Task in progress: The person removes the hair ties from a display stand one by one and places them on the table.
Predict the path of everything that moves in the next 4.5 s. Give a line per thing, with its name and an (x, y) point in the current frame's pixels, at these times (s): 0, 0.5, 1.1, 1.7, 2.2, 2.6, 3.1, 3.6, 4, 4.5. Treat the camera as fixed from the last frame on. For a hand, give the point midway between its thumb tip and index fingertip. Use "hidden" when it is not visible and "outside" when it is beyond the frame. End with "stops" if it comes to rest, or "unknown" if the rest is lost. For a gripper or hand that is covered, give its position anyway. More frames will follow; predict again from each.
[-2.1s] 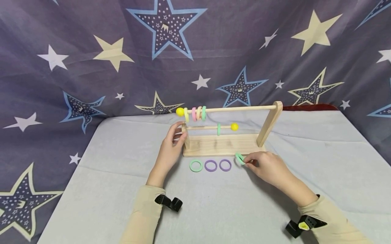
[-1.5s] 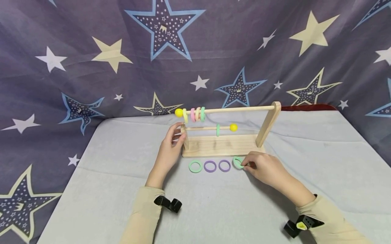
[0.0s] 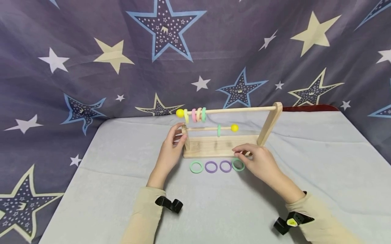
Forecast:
green hair tie: (219, 131) (219, 131) (219, 131) (218, 132) (219, 131) (222, 130) (228, 129) (233, 129) (236, 129) (241, 130)
right hand: (230, 152) (221, 143) (217, 138) (213, 139) (215, 137) (218, 136) (225, 135) (229, 134) (231, 134) (235, 136)

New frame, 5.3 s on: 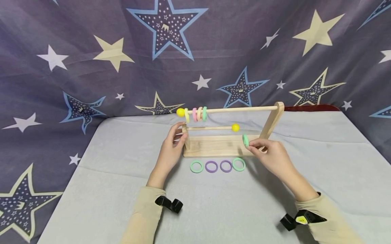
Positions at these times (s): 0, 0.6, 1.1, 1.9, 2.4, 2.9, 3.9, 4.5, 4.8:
green hair tie: (246, 140) (246, 149) (250, 154) (252, 161) stops
right hand: (244, 146) (249, 154) (251, 159) (253, 164) (251, 166) (252, 163) (259, 141) (272, 132) (274, 131)

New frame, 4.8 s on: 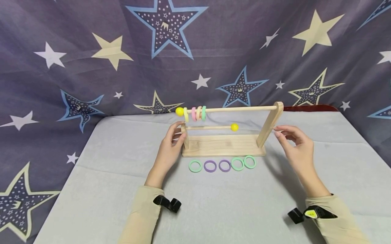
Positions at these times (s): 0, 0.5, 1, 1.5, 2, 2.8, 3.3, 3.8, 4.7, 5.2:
yellow hair tie: (186, 115) (186, 115) (186, 115) (186, 115) (186, 115) (186, 115) (184, 113) (182, 112) (176, 119) (179, 132)
right hand: (273, 130) (267, 128) (261, 128) stops

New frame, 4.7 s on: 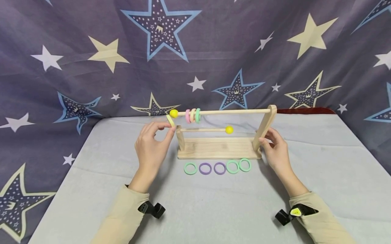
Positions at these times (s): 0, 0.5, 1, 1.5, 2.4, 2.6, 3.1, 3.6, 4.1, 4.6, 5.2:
yellow hair tie: (170, 121) (173, 134) (181, 145) (186, 164) (190, 182) stops
left hand: (169, 126) (172, 140) (177, 152) (179, 169) (182, 185) (181, 185) (182, 182) (181, 164) (181, 140) (183, 125) (185, 122)

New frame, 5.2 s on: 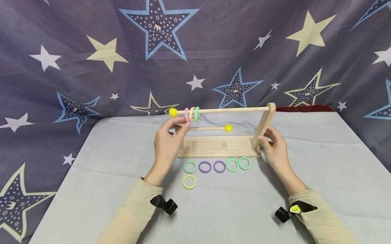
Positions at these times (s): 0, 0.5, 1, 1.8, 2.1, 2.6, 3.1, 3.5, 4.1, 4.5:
pink hair tie: (187, 115) (186, 114) (180, 114) (172, 113) (167, 113) (165, 120) (173, 132) (175, 138) (185, 150) (194, 158)
left hand: (184, 121) (183, 120) (178, 120) (168, 118) (166, 118) (166, 126) (169, 138) (171, 143) (178, 154) (185, 162)

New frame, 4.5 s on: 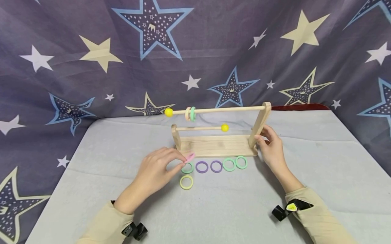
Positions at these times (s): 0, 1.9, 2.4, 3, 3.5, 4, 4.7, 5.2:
pink hair tie: (190, 158) (200, 180) stops
left hand: (181, 162) (193, 181) (195, 182) (196, 168) (193, 147) (187, 132) (183, 120) (183, 118)

